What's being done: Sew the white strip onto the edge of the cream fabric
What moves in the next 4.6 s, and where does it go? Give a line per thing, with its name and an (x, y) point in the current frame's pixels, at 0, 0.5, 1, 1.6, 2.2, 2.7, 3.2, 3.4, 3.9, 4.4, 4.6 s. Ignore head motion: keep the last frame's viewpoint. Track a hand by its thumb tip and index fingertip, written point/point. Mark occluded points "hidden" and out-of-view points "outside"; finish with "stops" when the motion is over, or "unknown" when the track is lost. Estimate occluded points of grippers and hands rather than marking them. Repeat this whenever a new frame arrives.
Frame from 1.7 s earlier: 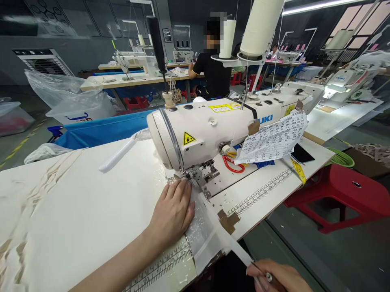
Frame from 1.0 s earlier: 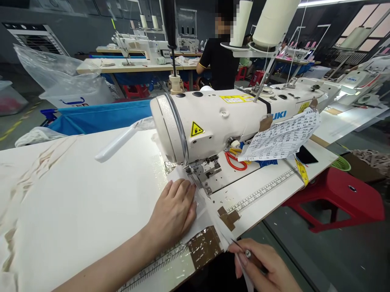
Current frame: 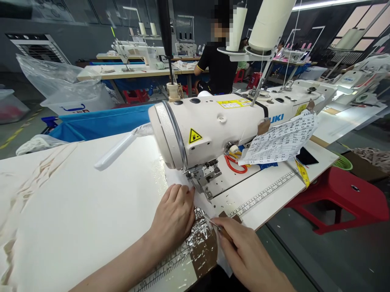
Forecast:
wooden-handled awl: (219, 228) (227, 244) (225, 245) (220, 241) (218, 242) (205, 269) (209, 192) stops
sheer cream fabric piece with white edging: (206, 211) (206, 228) (203, 223) (204, 221) (206, 234) (192, 212) (197, 201) (196, 200) stops
left hand: (191, 203)/(194, 188) (185, 202)/(193, 188) (188, 196)/(191, 181) (191, 205)/(196, 189) (184, 191)/(193, 184) (189, 183)/(188, 185) (187, 184)/(188, 184) (187, 184)/(188, 184) (188, 183)/(189, 183) (187, 183)/(189, 182) (185, 182)/(187, 182)
right hand: (221, 233)/(208, 223) (219, 242)/(207, 238) (220, 247)/(207, 240) (215, 241)/(203, 242) (214, 249)/(196, 241) (210, 257)/(196, 252) (210, 205)/(204, 199) (206, 205)/(200, 196) stops

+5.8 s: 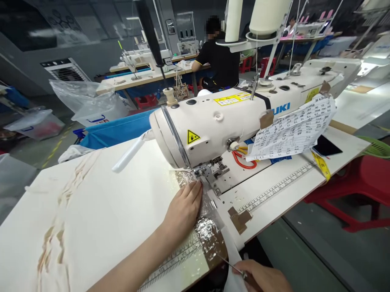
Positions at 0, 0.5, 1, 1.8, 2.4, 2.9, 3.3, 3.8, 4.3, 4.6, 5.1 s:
wooden-handled awl: hidden hidden (247, 243) (229, 217) (221, 205) (219, 205) (187, 220) (215, 195) (213, 191) (214, 189) (215, 188)
sheer cream fabric piece with white edging: (224, 239) (228, 238) (226, 242) (216, 230) (210, 224) (206, 221) (194, 232) (202, 207) (199, 204) stops
left hand: (191, 198)/(203, 185) (193, 196)/(203, 183) (192, 194)/(203, 183) (192, 191)/(203, 185) (193, 193)/(203, 189) (192, 191)/(200, 181) (196, 185)/(198, 185) (194, 179)/(194, 183) stops

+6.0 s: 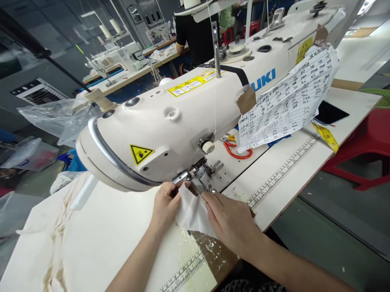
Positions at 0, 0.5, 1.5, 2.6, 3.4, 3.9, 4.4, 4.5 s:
wooden-handled awl: (208, 191) (210, 190) (211, 189) (232, 244) (221, 226) (213, 217) (210, 213) (212, 218)
sheer cream fabric piece with white edging: (193, 211) (194, 211) (193, 212) (216, 242) (214, 230) (209, 219) (198, 220) (198, 221)
left hand: (185, 185)/(184, 190) (185, 185)/(185, 187) (185, 185)/(186, 187) (194, 210)/(196, 190) (199, 216)/(200, 193) (197, 215)/(198, 192) (182, 201)/(188, 186) (180, 202)/(187, 187)
right hand: (210, 204)/(202, 195) (210, 205)/(203, 197) (211, 205)/(203, 194) (245, 247)/(226, 235) (234, 230)/(219, 221) (226, 223)/(214, 217) (214, 221)/(204, 212) (215, 225)/(205, 214)

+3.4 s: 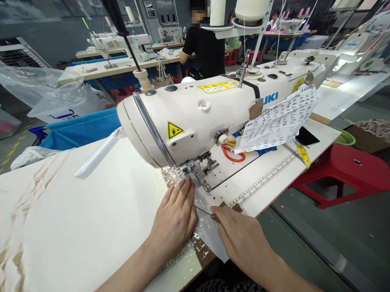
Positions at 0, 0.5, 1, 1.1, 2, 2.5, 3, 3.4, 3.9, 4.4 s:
wooden-handled awl: (212, 216) (205, 209) (204, 204) (205, 208) (231, 209) (232, 209) (233, 208) (209, 218) (197, 213) (189, 202)
sheer cream fabric piece with white edging: (206, 219) (202, 209) (191, 209) (191, 209) (192, 195) (184, 184) (173, 175) (162, 169) (160, 169) (159, 165)
left hand: (193, 205)/(196, 185) (191, 204)/(195, 184) (178, 190)/(185, 177) (177, 190)/(185, 178) (189, 204)/(195, 187) (196, 207)/(197, 190) (194, 202)/(194, 184) (189, 194)/(188, 181) (186, 194)/(188, 181) (182, 191)/(185, 178)
right hand: (223, 220)/(210, 211) (216, 214)/(206, 208) (207, 210)/(198, 202) (208, 214)/(198, 205) (229, 211)/(222, 213) (229, 211)/(221, 213) (228, 212)/(222, 201) (205, 217)/(195, 211) (193, 209)/(187, 201) (196, 205)/(187, 195)

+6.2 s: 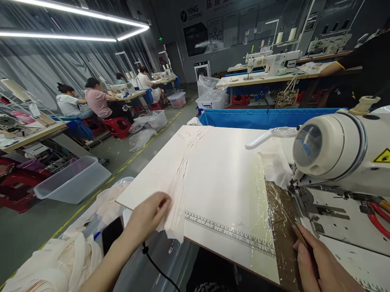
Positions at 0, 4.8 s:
wooden-handled awl: (299, 234) outside
left hand: (173, 205)/(169, 209) (298, 219)/(300, 205)
right hand: (299, 248)/(298, 225) outside

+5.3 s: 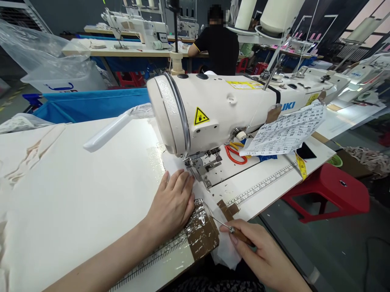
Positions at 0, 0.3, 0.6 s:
wooden-handled awl: (234, 231) (229, 223) (231, 234)
sheer cream fabric piece with white edging: (213, 215) (210, 209) (205, 220)
left hand: (192, 194)/(195, 177) (188, 188)/(191, 174) (181, 188)/(191, 175)
right hand: (233, 236)/(217, 228) (225, 229)/(212, 222) (225, 241)/(213, 240)

